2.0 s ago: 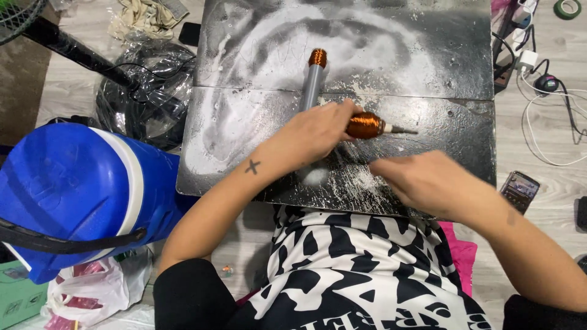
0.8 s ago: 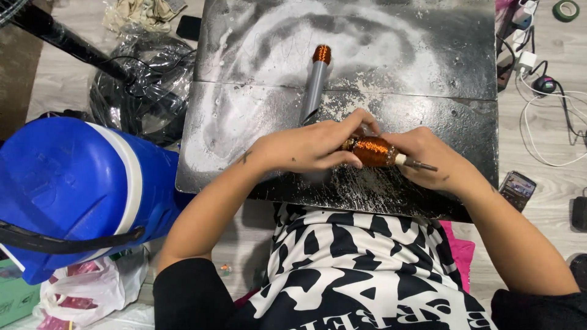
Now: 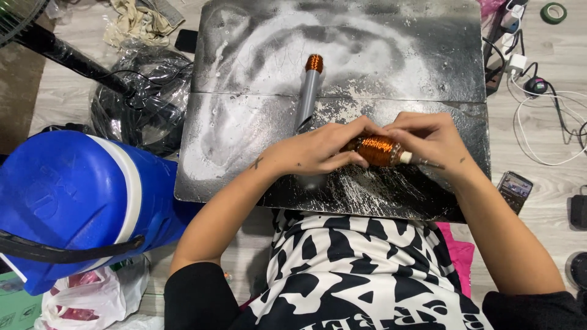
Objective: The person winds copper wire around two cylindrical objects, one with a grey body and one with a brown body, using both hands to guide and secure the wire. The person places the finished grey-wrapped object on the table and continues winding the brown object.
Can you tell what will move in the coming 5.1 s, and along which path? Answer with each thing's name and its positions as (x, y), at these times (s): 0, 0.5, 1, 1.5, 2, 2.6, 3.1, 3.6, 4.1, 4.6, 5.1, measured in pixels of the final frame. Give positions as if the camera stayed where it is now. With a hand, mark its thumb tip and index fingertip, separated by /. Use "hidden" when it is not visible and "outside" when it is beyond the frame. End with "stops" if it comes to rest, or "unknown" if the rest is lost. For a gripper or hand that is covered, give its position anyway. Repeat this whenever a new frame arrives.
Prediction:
brown copper-wound armature with metal shaft: (377, 150) (398, 88) (372, 71) (366, 74) (360, 74) (370, 110) (371, 116) (362, 109) stops
left hand: (364, 157)/(376, 136) (385, 100)/(405, 75) (358, 81)/(381, 75) (349, 72)/(380, 66) (356, 75)/(380, 67) (376, 121)/(380, 114) (382, 130)/(377, 113) (368, 121)/(368, 102) (376, 126)/(374, 102) (374, 120)/(357, 110) (377, 119)/(366, 96)
right hand: (391, 134)/(382, 133) (420, 79)/(420, 83) (396, 79)/(398, 73) (392, 74)/(404, 76) (393, 74)/(404, 79) (411, 60)/(414, 65) (435, 66)/(431, 64) (382, 94)/(377, 92) (381, 105)/(379, 104) (379, 109)/(374, 105) (381, 103)/(380, 99)

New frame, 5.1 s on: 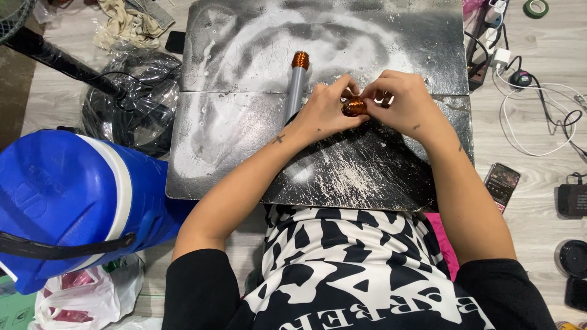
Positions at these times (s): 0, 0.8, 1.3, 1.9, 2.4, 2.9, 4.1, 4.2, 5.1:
brown copper-wound armature with metal shaft: (355, 107) (360, 108) (367, 112) (367, 103) (365, 91) (359, 89) (351, 85) stops
left hand: (366, 117)/(355, 95) (361, 116)/(364, 95) (368, 125)/(372, 96) (370, 119)/(363, 81) (371, 106)/(369, 75) (369, 103)/(364, 71) (359, 96)/(358, 66) (358, 94)/(358, 66) (360, 97)/(363, 65)
right hand: (369, 101)/(368, 97) (389, 66)/(395, 65) (406, 50)/(407, 51) (432, 40)/(428, 40) (435, 41)/(436, 43) (400, 63)/(402, 59) (366, 92)/(364, 85) (365, 92)/(365, 87) (364, 91)/(366, 74)

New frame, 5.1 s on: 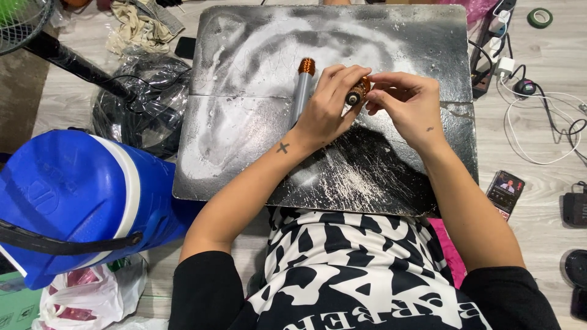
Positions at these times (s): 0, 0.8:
brown copper-wound armature with metal shaft: (359, 90) (361, 102)

